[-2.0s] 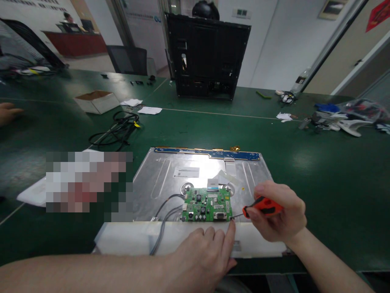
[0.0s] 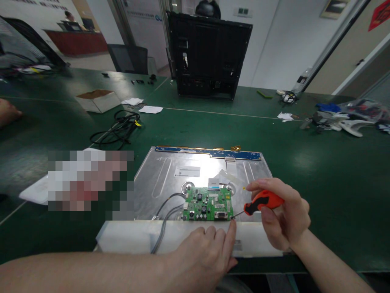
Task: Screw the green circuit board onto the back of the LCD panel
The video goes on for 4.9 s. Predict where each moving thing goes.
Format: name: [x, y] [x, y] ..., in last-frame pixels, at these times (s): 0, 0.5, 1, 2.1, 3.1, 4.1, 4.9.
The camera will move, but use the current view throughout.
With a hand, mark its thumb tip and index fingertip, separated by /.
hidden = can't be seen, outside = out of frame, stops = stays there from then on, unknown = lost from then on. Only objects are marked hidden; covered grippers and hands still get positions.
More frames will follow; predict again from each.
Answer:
orange and black screwdriver: [260, 203] [260, 206] [259, 202] [258, 202] [251, 200] [255, 202] [253, 203]
right hand: [263, 212]/[259, 185] [257, 210]/[257, 189] [255, 205]/[257, 182] [246, 205]/[270, 187] [244, 205]/[255, 189] [255, 209]/[271, 191] [250, 207]/[258, 198]

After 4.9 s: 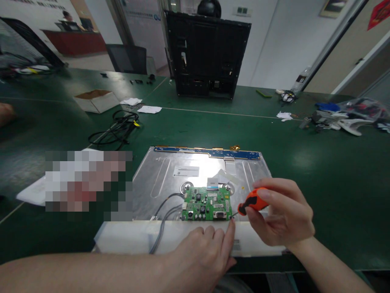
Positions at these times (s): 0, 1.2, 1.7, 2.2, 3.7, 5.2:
right hand: [248, 207]/[256, 198] [248, 208]/[264, 196] [251, 209]/[262, 188] [253, 215]/[267, 193] [254, 207]/[258, 194] [253, 212]/[264, 189]

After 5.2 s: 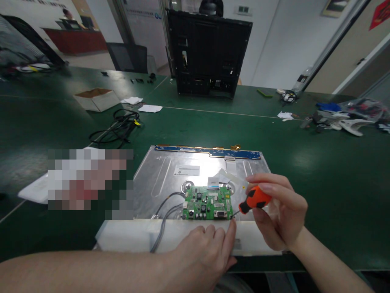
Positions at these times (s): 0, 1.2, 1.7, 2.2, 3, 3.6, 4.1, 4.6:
orange and black screwdriver: [252, 200] [252, 201] [255, 202] [258, 203] [259, 202] [250, 200] [252, 202] [266, 207]
left hand: [232, 259]/[234, 222] [232, 260]/[234, 224] [231, 260]/[234, 223] [232, 259]/[234, 223] [231, 259]/[233, 224] [232, 260]/[233, 224] [235, 249]/[227, 242] [229, 220]/[232, 217]
right hand: [253, 211]/[265, 188] [249, 205]/[262, 191] [247, 206]/[267, 187] [248, 210]/[269, 194] [250, 205]/[273, 189] [258, 208]/[259, 188] [253, 207]/[252, 200] [251, 211]/[278, 199]

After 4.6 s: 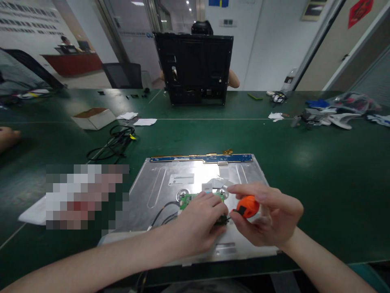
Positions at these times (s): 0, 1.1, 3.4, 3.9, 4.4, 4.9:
orange and black screwdriver: [244, 208] [236, 205] [237, 204] [240, 206] [240, 210] [239, 211]
right hand: [235, 213]/[250, 200] [237, 212]/[235, 198] [229, 213]/[233, 200] [232, 212]/[231, 205] [239, 215]/[239, 201] [237, 215]/[238, 204]

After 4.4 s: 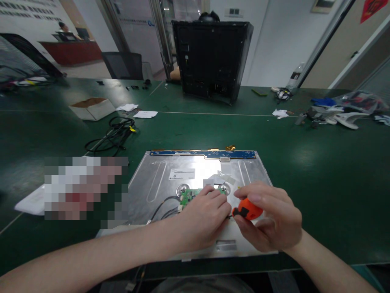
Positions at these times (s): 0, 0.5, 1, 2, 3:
orange and black screwdriver: [246, 209] [245, 210] [246, 208] [259, 212] [257, 202]
right hand: [243, 214]/[247, 200] [242, 213]/[245, 203] [243, 214]/[243, 200] [253, 214]/[254, 199] [256, 203]/[247, 188]

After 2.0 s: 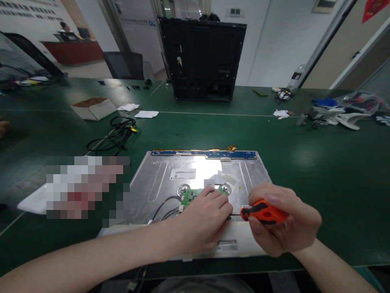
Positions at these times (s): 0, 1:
orange and black screwdriver: [261, 213] [258, 202]
left hand: [226, 224]/[230, 217] [134, 228]/[139, 201]
right hand: [255, 215]/[257, 200] [257, 203]/[248, 189]

